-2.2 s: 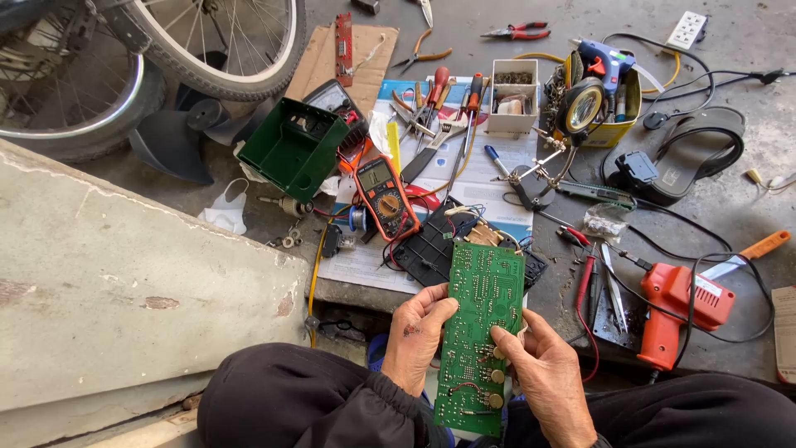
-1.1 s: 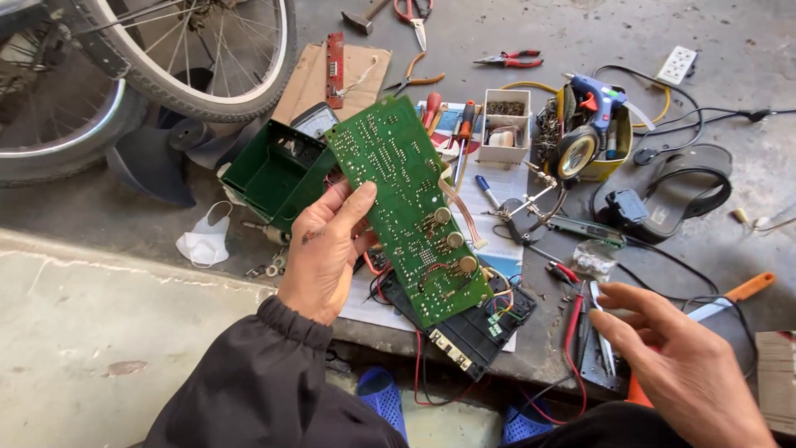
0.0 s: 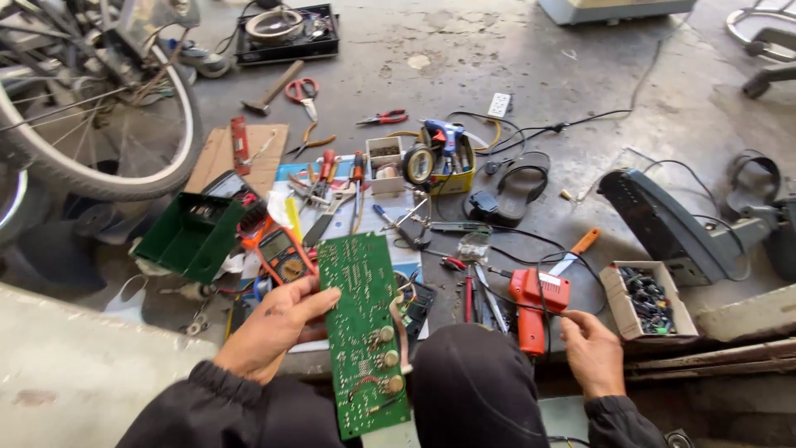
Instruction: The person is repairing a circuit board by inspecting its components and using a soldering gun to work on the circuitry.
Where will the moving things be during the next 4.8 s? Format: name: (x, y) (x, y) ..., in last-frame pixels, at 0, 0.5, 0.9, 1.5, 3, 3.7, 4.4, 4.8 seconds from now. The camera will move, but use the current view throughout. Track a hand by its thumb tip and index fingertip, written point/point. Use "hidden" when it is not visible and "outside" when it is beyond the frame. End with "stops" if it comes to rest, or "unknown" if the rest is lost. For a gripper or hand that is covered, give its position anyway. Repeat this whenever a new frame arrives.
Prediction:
green circuit board: (364, 333) (355, 319) (352, 321) (354, 321) (349, 328) stops
orange soldering gun: (537, 299) (537, 299) (537, 299) (537, 299) (558, 286) (589, 298) stops
metal tweezers: (490, 299) (490, 299) (490, 299) (490, 299) (490, 299) (490, 299) (540, 273) (525, 274)
black cable with red clip: (544, 286) (541, 294) (535, 299) (624, 267) (572, 255) stops
dark square plate with solder scraps: (498, 316) (498, 316) (498, 316) (498, 316) (498, 316) (498, 316) (498, 316) (510, 327)
left hand: (334, 297)/(347, 290) (327, 311)/(340, 303) (327, 310)/(339, 305) (331, 303)/(343, 302) (327, 311)/(338, 310) stops
right hand: (566, 324)/(564, 319) (539, 332)/(549, 329) (544, 335)/(548, 328) (619, 283)/(623, 285) (545, 301)/(544, 313) (513, 361)/(527, 328) (540, 296)/(551, 278) (517, 366)/(529, 333)

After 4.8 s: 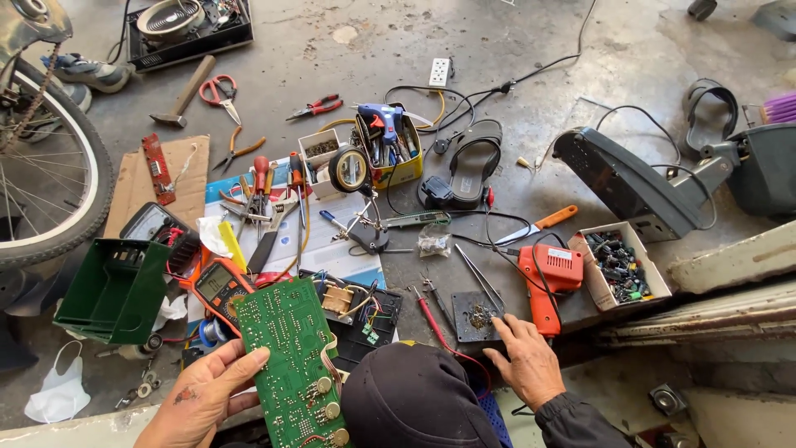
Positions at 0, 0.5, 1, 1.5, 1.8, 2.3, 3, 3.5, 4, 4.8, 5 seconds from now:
metal tweezers: (479, 277) (479, 277) (460, 249) (457, 268) (415, 135) (484, 266) (482, 287) (482, 287) (488, 282) stops
small clear plastic bag of parts: (434, 243) (434, 243) (434, 243) (434, 243) (434, 243) (434, 243) (434, 243) (434, 243) (434, 243) (418, 248) (400, 243)
dark square plate with solder scraps: (476, 316) (466, 290) (458, 280) stops
right hand: (490, 354)/(497, 318) (491, 314)/(489, 298) (479, 270)/(486, 260) (487, 286)/(490, 295) (453, 162)/(450, 174) (505, 298)/(507, 297) (492, 324)/(507, 320) (466, 336)/(475, 323) (472, 320)/(491, 293) (421, 270)/(430, 257) (404, 270)/(409, 241)

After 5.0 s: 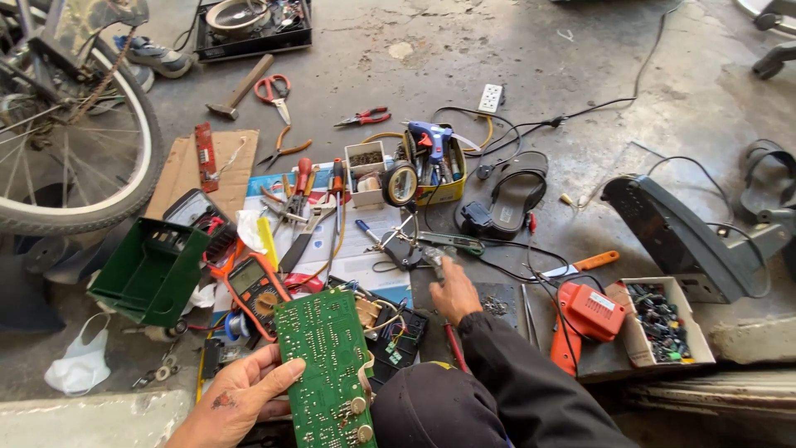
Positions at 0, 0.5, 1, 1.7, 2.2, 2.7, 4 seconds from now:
green circuit board: (326, 375) (333, 368) (334, 367) (332, 367) (333, 372) (329, 371) (324, 398)
orange soldering gun: (586, 316) (586, 316) (586, 316) (586, 316) (586, 316) (581, 314) (649, 432)
black cable with red clip: (547, 286) (574, 329) (631, 286) (677, 357) outside hidden hidden
right hand: (437, 287)/(444, 259) (592, 354)/(599, 350) (617, 288)/(624, 288) (662, 393)/(656, 392) outside (556, 321)/(552, 323) outside

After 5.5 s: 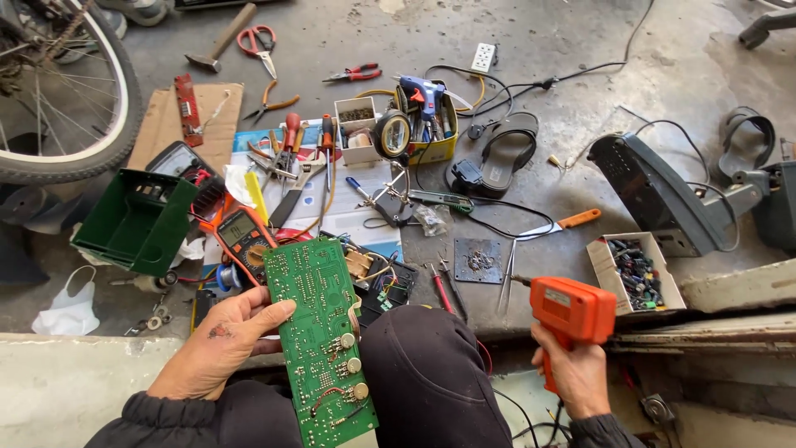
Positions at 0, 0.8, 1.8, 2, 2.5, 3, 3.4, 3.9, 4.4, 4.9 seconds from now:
orange soldering gun: (571, 314) (529, 282) (533, 283) (531, 282) (532, 283) (532, 285) stops
right hand: (536, 332)/(540, 326) (506, 302)/(511, 308) (508, 303)/(513, 305) (507, 304)/(511, 310) (507, 306)/(512, 307) (506, 306)/(511, 306) (508, 306)/(514, 301) stops

